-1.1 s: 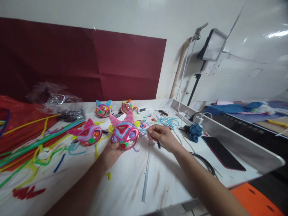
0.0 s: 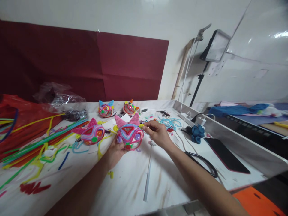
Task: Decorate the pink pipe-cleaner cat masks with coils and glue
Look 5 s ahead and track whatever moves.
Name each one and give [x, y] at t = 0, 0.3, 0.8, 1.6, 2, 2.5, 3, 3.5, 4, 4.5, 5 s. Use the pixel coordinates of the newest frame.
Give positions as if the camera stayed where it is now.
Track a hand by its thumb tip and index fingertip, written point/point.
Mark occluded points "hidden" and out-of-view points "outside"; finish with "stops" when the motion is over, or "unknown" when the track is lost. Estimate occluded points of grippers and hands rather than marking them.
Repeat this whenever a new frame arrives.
pink pipe-cleaner cat mask: [130, 136] [129, 136] [129, 135] [126, 131] [127, 132] [127, 134] [127, 134] [126, 134] [124, 130] stops
left hand: [125, 142]/[127, 131] [124, 142]/[126, 132] [123, 142]/[124, 131] [123, 137]/[123, 126] [124, 137]/[123, 129] [125, 139]/[123, 134] [126, 140]/[124, 132] [124, 138]/[123, 133] [119, 134]/[119, 133] [118, 133]/[117, 131] [117, 131]/[118, 132]
right hand: [140, 127]/[141, 129] [141, 127]/[140, 125] [146, 127]/[145, 126] [134, 139]/[137, 135] [135, 138]/[137, 136] [135, 141]/[137, 138] [136, 141]/[138, 139] [136, 140]/[138, 136] [141, 138]/[140, 136] [142, 138]/[141, 136] [138, 143]/[139, 139]

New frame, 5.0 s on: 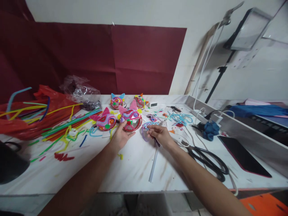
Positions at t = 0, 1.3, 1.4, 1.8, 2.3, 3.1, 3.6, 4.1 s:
pink pipe-cleaner cat mask: [131, 120] hidden hidden [131, 119] [130, 124] [124, 123] [120, 124] [120, 125]
purple tassel with cord loop: [156, 142] [155, 146] [156, 146] [156, 138] [160, 134] [142, 137] [149, 150] [149, 150]
right hand: [146, 132]/[147, 128] [142, 134]/[145, 135] [143, 134]/[146, 135] [148, 127]/[150, 129] [154, 122]/[155, 124] [144, 139]/[142, 142] [146, 135]/[141, 132] [152, 129]/[153, 132]

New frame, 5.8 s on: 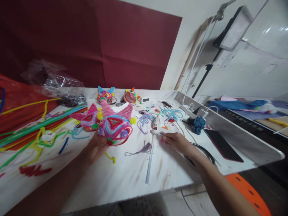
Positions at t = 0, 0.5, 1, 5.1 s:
pink pipe-cleaner cat mask: [116, 129] [116, 129] [116, 129] [119, 140]
left hand: [106, 137]/[114, 119] [105, 137]/[113, 122] [106, 137]/[112, 119] [114, 156]/[107, 129]
right hand: [163, 137]/[166, 144] [158, 139]/[155, 137] [156, 140]/[154, 132] unknown

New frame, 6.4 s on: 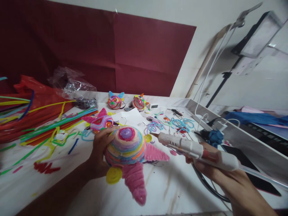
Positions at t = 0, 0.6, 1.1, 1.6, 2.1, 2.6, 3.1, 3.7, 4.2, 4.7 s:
pink pipe-cleaner cat mask: [126, 148] [125, 146] [124, 146] [123, 145] stops
white hot glue gun: [194, 150] [192, 133] [186, 130] [177, 133] [180, 130] [187, 122] [191, 118] [177, 127] [165, 127] [161, 125]
left hand: [121, 163]/[114, 136] [120, 163]/[114, 134] [117, 164]/[114, 133] [113, 156]/[113, 133] [114, 159]/[112, 133] [117, 158]/[111, 133] [117, 155]/[111, 131] [116, 156]/[111, 131] [119, 157]/[111, 132] [118, 153]/[111, 133]
right hand: [190, 157]/[191, 164] [186, 143]/[182, 139] [185, 136]/[180, 135] [181, 137]/[175, 131] [180, 135]/[180, 131] [180, 130]/[184, 128] [184, 125]/[183, 120] [176, 126]/[176, 126] [166, 124]/[164, 125] [165, 121]/[164, 120]

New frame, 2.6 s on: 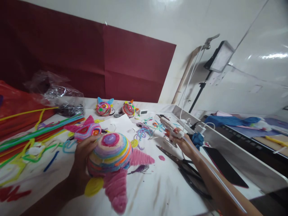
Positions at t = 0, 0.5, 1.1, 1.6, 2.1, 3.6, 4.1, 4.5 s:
white hot glue gun: [171, 128] [174, 125] [164, 133] [153, 133] stops
left hand: [104, 171]/[98, 143] [104, 167]/[98, 141] [103, 168]/[98, 141] [107, 169]/[98, 142] [105, 165]/[98, 143] [108, 170]/[99, 141] [108, 170]/[102, 139] [111, 172]/[101, 139]
right hand: [168, 136]/[171, 133] [170, 131]/[169, 126] [164, 132]/[164, 132] [155, 130]/[154, 131] [154, 127]/[154, 126] [166, 155]/[164, 159] [165, 157]/[162, 161] [164, 160]/[161, 161]

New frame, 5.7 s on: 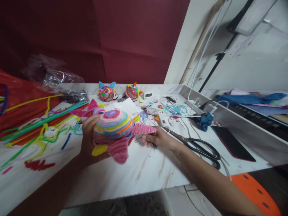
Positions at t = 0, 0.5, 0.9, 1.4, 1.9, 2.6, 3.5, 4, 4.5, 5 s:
pink pipe-cleaner cat mask: [113, 128] [116, 131] [118, 134] [118, 137] stops
purple tassel with cord loop: [145, 141] [155, 122] [151, 117] [147, 116] [149, 117] stops
left hand: [119, 151]/[99, 118] [118, 148]/[102, 119] [114, 149]/[105, 121] [115, 152]/[106, 124] unknown
right hand: [139, 137]/[144, 140] [150, 118]/[148, 118] [146, 109]/[148, 113] [145, 115]/[146, 120] [149, 118]/[148, 121] [148, 118]/[145, 121] [147, 118]/[142, 124] [145, 120]/[140, 126] [146, 119]/[143, 127] [147, 118]/[143, 126]

